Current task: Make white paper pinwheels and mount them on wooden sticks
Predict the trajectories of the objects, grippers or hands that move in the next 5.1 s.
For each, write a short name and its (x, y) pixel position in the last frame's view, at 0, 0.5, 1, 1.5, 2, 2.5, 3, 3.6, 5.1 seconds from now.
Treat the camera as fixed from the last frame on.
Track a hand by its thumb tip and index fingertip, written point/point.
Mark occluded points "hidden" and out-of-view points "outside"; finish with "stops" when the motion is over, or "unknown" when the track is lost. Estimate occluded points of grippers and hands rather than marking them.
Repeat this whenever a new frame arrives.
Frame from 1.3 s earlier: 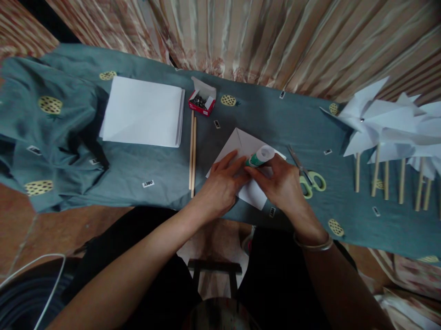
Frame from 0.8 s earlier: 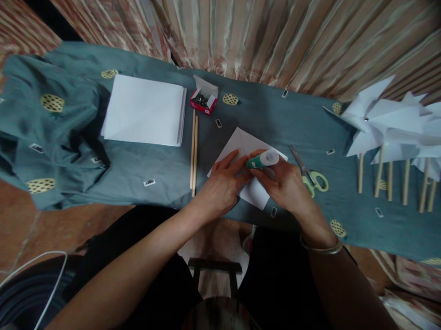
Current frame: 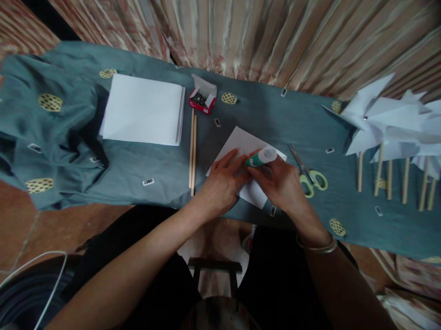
green and white glue stick: (261, 158) (262, 155) (321, 143) (292, 164) (276, 174) (265, 186) (247, 186) (169, 159) (164, 162)
white glue stick cap: hidden hidden hidden (237, 174) (243, 182) (239, 193) (224, 193) (154, 170) (145, 172)
left hand: (232, 184)/(253, 176) (231, 184)/(254, 176) (228, 186)/(251, 177) (245, 186)/(252, 162) (247, 196)/(256, 160) (239, 204)/(254, 169) (233, 197)/(245, 174) (169, 168)/(166, 156) (247, 188)/(247, 189)
right hand: (250, 168)/(249, 159) (251, 166)/(251, 160) (301, 149)/(295, 145) (292, 158)/(275, 157) (284, 175)/(274, 167) (276, 188)/(268, 182) (257, 191)/(250, 184) (280, 195)/(271, 187) (261, 191)/(259, 181)

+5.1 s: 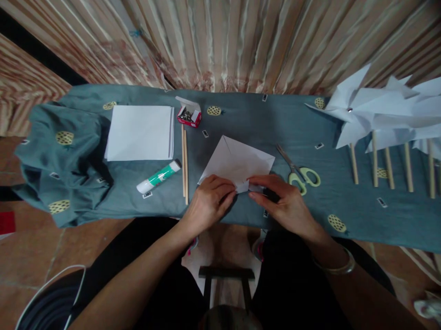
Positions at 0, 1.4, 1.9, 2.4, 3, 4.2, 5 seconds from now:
white pinwheel paper: (236, 171) (236, 168) (237, 168) (237, 169) (235, 171) (229, 171) (227, 166)
left hand: (236, 193)/(237, 193) (231, 185)/(231, 189) (231, 184)/(230, 188) (238, 189)/(235, 180) (217, 187)/(232, 179) (233, 204)/(235, 197) (228, 193)/(230, 194)
right hand: (250, 194)/(247, 185) (243, 186)/(233, 175) (243, 185)/(236, 174) (256, 175)/(247, 161) (271, 169)/(264, 155) (264, 195)/(248, 179) (243, 185)/(239, 179)

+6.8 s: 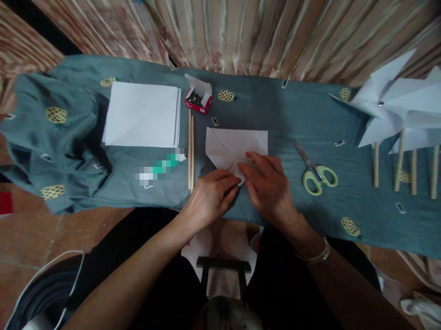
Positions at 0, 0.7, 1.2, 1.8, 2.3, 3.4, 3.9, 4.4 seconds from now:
white pinwheel paper: (236, 158) (236, 157) (236, 157) (235, 159) (234, 160) (234, 166) (235, 167) (258, 187)
left hand: (237, 185)/(242, 183) (236, 185)/(242, 183) (237, 188)/(241, 184) (233, 193)/(237, 187) (234, 196)/(240, 183) (241, 198)/(241, 191) (240, 197)/(240, 195) (248, 218)/(252, 213)
right hand: (248, 175)/(237, 166) (244, 174)/(234, 165) (248, 175)/(234, 162) (241, 173)/(228, 162) (267, 156)/(262, 130) (274, 178)/(268, 165) (263, 157)/(259, 150) (282, 211)/(270, 199)

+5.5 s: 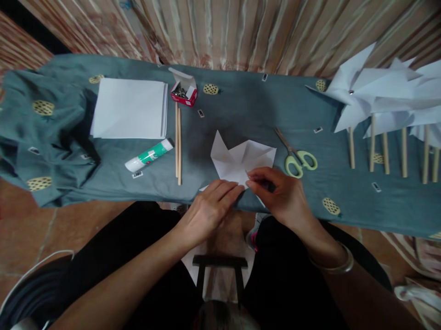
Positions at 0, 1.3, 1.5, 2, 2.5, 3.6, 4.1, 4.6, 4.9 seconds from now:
left hand: (232, 202)/(247, 189) (234, 198)/(244, 189) (234, 198)/(243, 189) (234, 198)/(243, 190) (234, 198)/(242, 192) (206, 174)/(217, 165) (237, 203)/(242, 195) (232, 202)/(239, 193) (230, 197)/(240, 183)
right hand: (249, 182)/(247, 177) (244, 180)/(234, 180) (243, 180)/(233, 177) (249, 183)/(234, 173) (245, 185)/(232, 174) (269, 176)/(266, 158) (268, 188)/(267, 172) (273, 187)/(262, 180) (252, 190)/(247, 188)

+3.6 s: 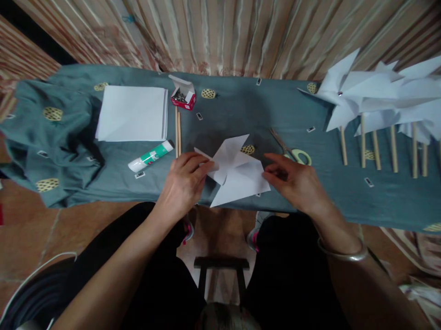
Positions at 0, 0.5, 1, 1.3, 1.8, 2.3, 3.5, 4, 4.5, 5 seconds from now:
left hand: (205, 173)/(215, 164) (235, 200)/(240, 192) (230, 199)/(237, 190) (228, 194)/(237, 180) (230, 197)/(241, 186) (232, 195)/(241, 188) stops
right hand: (265, 174)/(262, 157) (265, 185)/(263, 170) (269, 183)/(258, 177) (249, 187)/(244, 184) (246, 181)/(241, 180) (244, 184)/(235, 180) (245, 180)/(236, 172) (245, 178)/(236, 171) (242, 180)/(233, 170) (240, 182)/(231, 171)

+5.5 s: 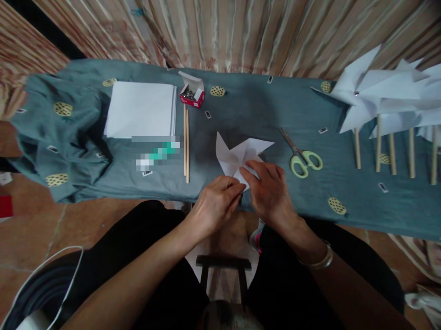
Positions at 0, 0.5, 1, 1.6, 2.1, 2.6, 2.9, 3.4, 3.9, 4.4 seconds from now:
left hand: (239, 194)/(247, 189) (239, 195)/(247, 191) (240, 194)/(246, 190) (239, 195)/(247, 190) (239, 195)/(247, 189) (236, 189)/(242, 181) (221, 173)/(225, 166) (209, 164)/(211, 151) (216, 170)/(209, 142) (216, 164)/(192, 134)
right hand: (249, 180)/(240, 171) (249, 180)/(240, 168) (253, 179)/(241, 166) (255, 179)/(240, 165) (253, 179)/(239, 171) (268, 170)/(247, 159) (258, 175)/(242, 168) (271, 168)/(255, 154) (257, 162)/(263, 142) (255, 161)/(264, 140)

